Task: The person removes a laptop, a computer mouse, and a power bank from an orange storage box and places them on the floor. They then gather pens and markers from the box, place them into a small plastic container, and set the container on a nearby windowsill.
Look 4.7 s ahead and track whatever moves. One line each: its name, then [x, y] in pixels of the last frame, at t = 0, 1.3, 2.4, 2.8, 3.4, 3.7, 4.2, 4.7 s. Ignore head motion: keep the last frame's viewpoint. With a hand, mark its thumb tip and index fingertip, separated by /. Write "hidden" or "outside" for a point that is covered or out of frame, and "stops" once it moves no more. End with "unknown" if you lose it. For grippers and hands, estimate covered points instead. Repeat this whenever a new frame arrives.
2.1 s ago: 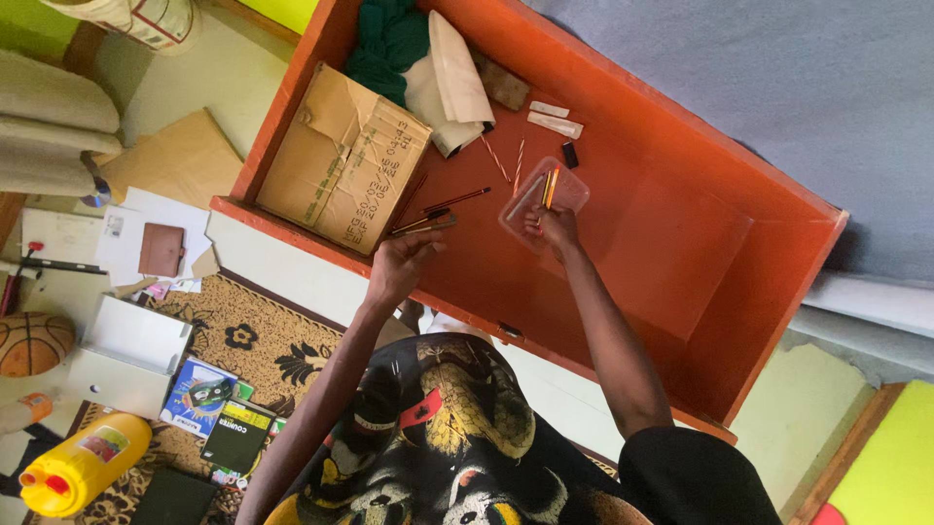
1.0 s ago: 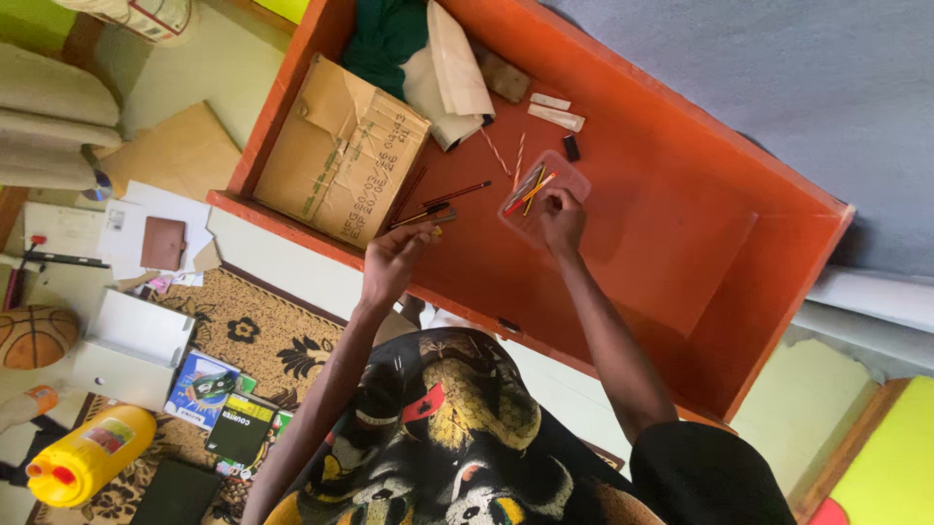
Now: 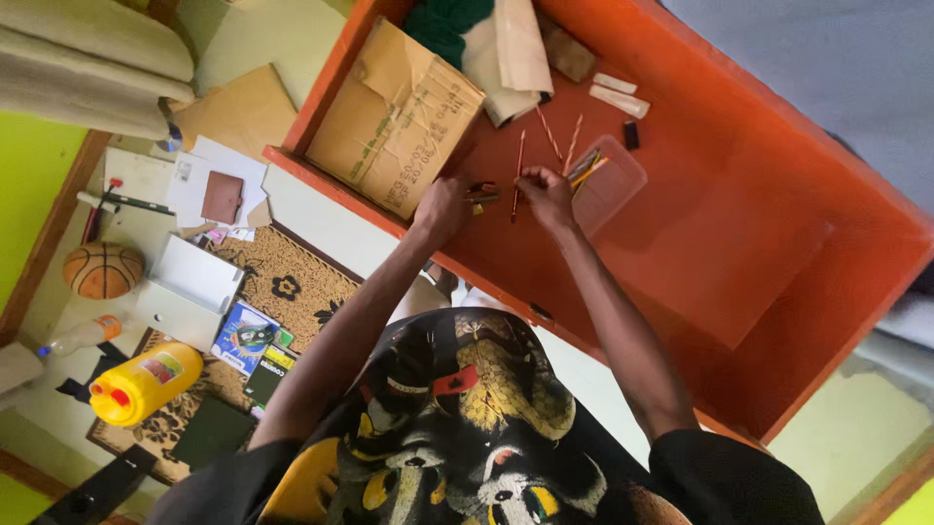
red and black pencil: [518, 175] [607, 192] hidden hidden hidden hidden hidden hidden
yellow pen with black cap: [476, 188] [549, 210] [618, 168] [625, 156] [624, 171] stops
gray pen: [480, 198] [480, 198] [480, 198] [480, 198] [480, 198] [489, 197] [569, 207] [617, 175]
left hand: [466, 208]/[466, 194] [541, 214]/[539, 204] [591, 177]/[586, 166] [596, 177]/[592, 169] [481, 186]/[471, 184] [486, 209]/[472, 197] [563, 217]/[554, 208] [535, 207]/[531, 200]
right hand: [517, 180]/[520, 177] [595, 191]/[595, 192] [592, 207]/[596, 205] [584, 211]/[583, 210] [555, 199]/[559, 198] [508, 212]/[509, 210] [565, 198]/[561, 198] [603, 184]/[609, 185]

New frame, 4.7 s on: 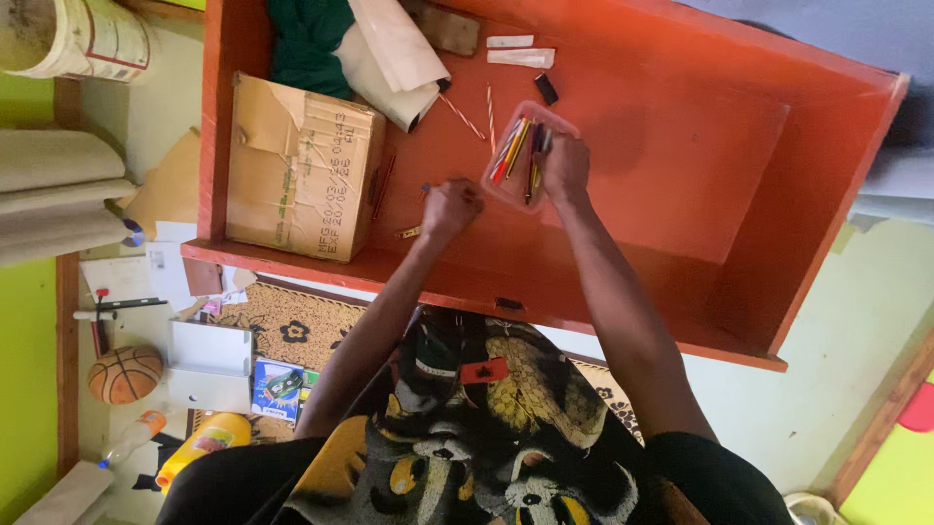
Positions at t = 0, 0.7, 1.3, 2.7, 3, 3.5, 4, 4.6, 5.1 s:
small blue pen cap: [426, 188] hidden hidden hidden [461, 191] [513, 180] [511, 180] [498, 176] [498, 176]
small yellow eraser: [410, 232] [410, 232] [410, 232] [410, 232] hidden hidden hidden [486, 204] [509, 160]
left hand: [479, 201]/[474, 194] [423, 197]/[408, 193] [425, 189]/[405, 184] [433, 189]/[420, 186] [475, 194]/[467, 196] [456, 188]/[451, 185] [425, 223]/[420, 221] [486, 204]/[483, 206] [426, 198]/[426, 197]
right hand: [541, 149]/[548, 148] [507, 152]/[519, 147] [512, 150]/[524, 152] [548, 153]/[563, 159] [498, 204]/[497, 192] [508, 182]/[517, 180] [504, 175]/[511, 172] [493, 214]/[493, 208] [512, 170]/[517, 162]

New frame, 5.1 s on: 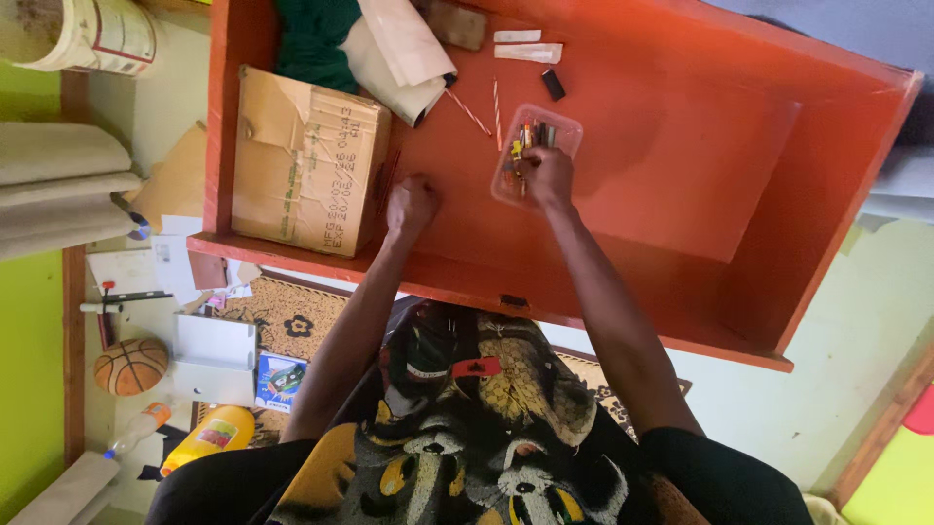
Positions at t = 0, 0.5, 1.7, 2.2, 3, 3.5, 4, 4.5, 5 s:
dark red pen: [391, 175] [405, 168] [529, 135] hidden hidden hidden hidden hidden hidden
red and white striped pencil: [496, 114] [496, 114] [496, 114] [463, 76] [531, 127] [540, 130] [534, 145] stops
red and white striped pencil: [468, 112] [468, 112] [468, 112] [452, 86] [527, 131] [534, 134] [528, 147] stops
left hand: [431, 189]/[431, 188] [407, 174]/[404, 180] [528, 139]/[517, 146] [480, 94]/[454, 90] [517, 157]/[512, 147] [534, 151]/[521, 149] [496, 171]/[494, 174] [472, 162]/[470, 158] [465, 175]/[461, 173]
right hand: [519, 162]/[524, 154] [519, 165]/[527, 162] [549, 177]/[554, 169] [549, 183]/[554, 179] [537, 184]/[540, 180] [544, 186]/[546, 185] [551, 79]/[559, 74] [546, 96]/[557, 81] [540, 87]/[548, 74]

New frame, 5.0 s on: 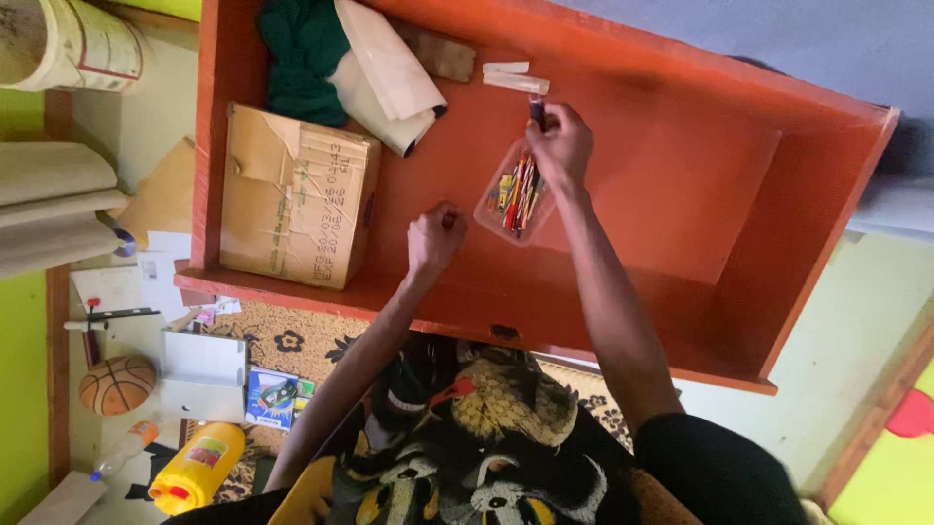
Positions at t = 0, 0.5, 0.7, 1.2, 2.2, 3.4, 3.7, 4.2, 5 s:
red and white striped pencil: hidden hidden hidden hidden hidden [467, 197] [467, 197] [464, 180] [509, 216]
small black block: [537, 114] [550, 203] [551, 212] [557, 245] stops
pair of white packets: [514, 77] [514, 77] [514, 77] [511, 98] [518, 199] [536, 239] stops
folded white sheet: [387, 82] [387, 82] [387, 82] [387, 82] [387, 82] [503, 261] [431, 254] [433, 275] [437, 246]
left hand: [462, 216]/[459, 213] [490, 223]/[486, 222] [479, 226]/[475, 224] [447, 251]/[443, 245] [474, 226]/[471, 219] [467, 267]/[486, 262] [405, 275]/[408, 253] [433, 293]/[428, 267] [441, 198]/[434, 175]
right hand: [534, 127]/[542, 115] [544, 198]/[554, 198] [534, 176]/[541, 172] [520, 105]/[518, 90] [534, 194]/[540, 193] [552, 240]/[557, 234] [502, 221]/[493, 219] [462, 187]/[472, 181] [543, 216]/[548, 210]

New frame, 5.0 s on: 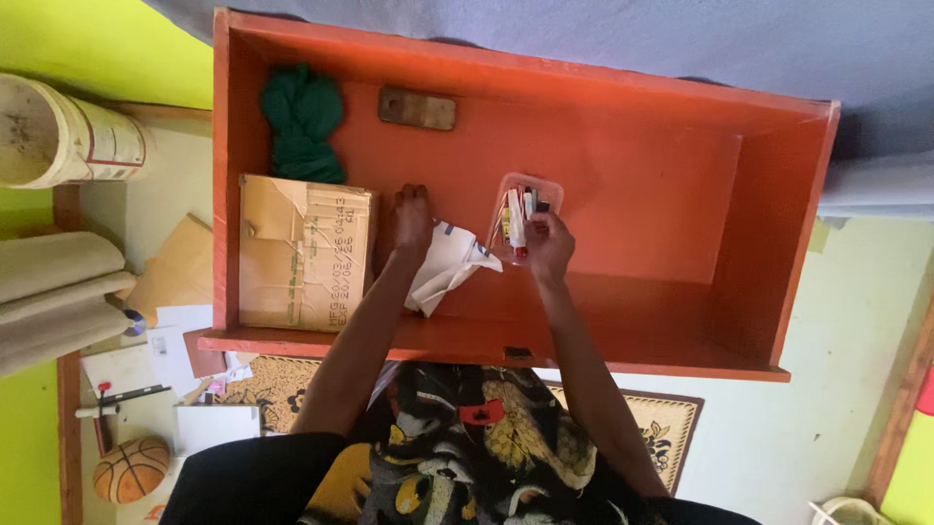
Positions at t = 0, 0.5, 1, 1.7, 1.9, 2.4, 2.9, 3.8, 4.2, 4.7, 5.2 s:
clear plastic container: [524, 219] [526, 218] [524, 215] [517, 207] [526, 215] [547, 217] [562, 203] [318, 395] outside outside outside
small red pen cap: [412, 194] [508, 233] hidden hidden hidden outside stops
left hand: [431, 215]/[421, 193] [512, 238]/[509, 228] [496, 239]/[497, 233] [527, 215]/[524, 206] [506, 207]/[504, 204] [384, 114]/[357, 93] [488, 225]/[481, 213] [323, 439]/[321, 418] outside outside outside
right hand: [529, 222]/[533, 216] [538, 237]/[556, 236] [529, 192]/[531, 187] [521, 248]/[532, 229] [552, 243]/[562, 243] [559, 244]/[565, 249] [571, 242]/[578, 243] [383, 387]/[384, 381] [301, 496]/[303, 488] outside outside

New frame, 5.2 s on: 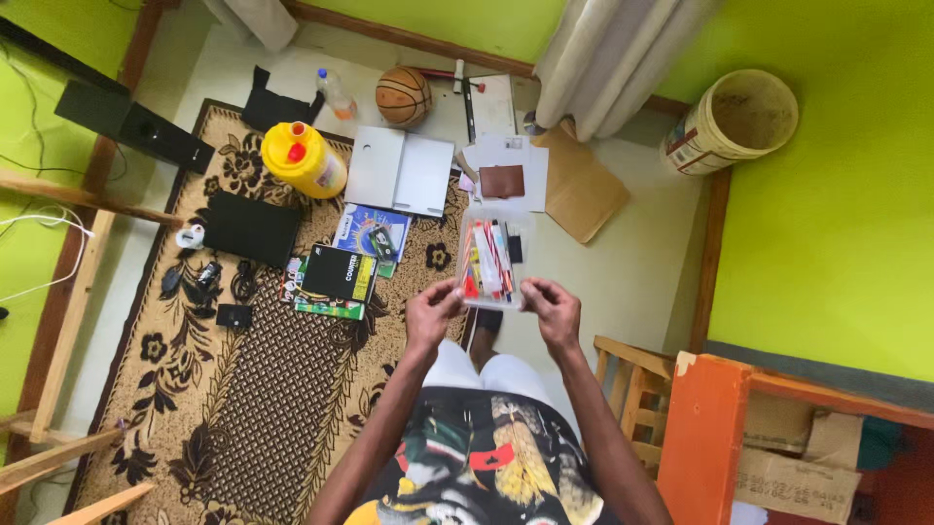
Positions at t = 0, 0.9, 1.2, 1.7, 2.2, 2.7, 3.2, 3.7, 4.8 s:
clear plastic container: [495, 260] outside outside outside outside outside outside outside hidden
beige curtain: [613, 61] [613, 61] [613, 61] [613, 61] outside outside stops
left hand: [459, 284]/[459, 275] [455, 84]/[458, 84] [433, 82]/[434, 86] [436, 99]/[434, 104] [431, 115]/[429, 118] [440, 128]/[437, 128] [540, 148]/[540, 149] [585, 265]/[587, 267] [825, 512]/[823, 501]
right hand: [527, 282]/[524, 279] [549, 7]/[549, 7] outside outside outside outside [577, 188]/[573, 189] [603, 306]/[604, 303] outside

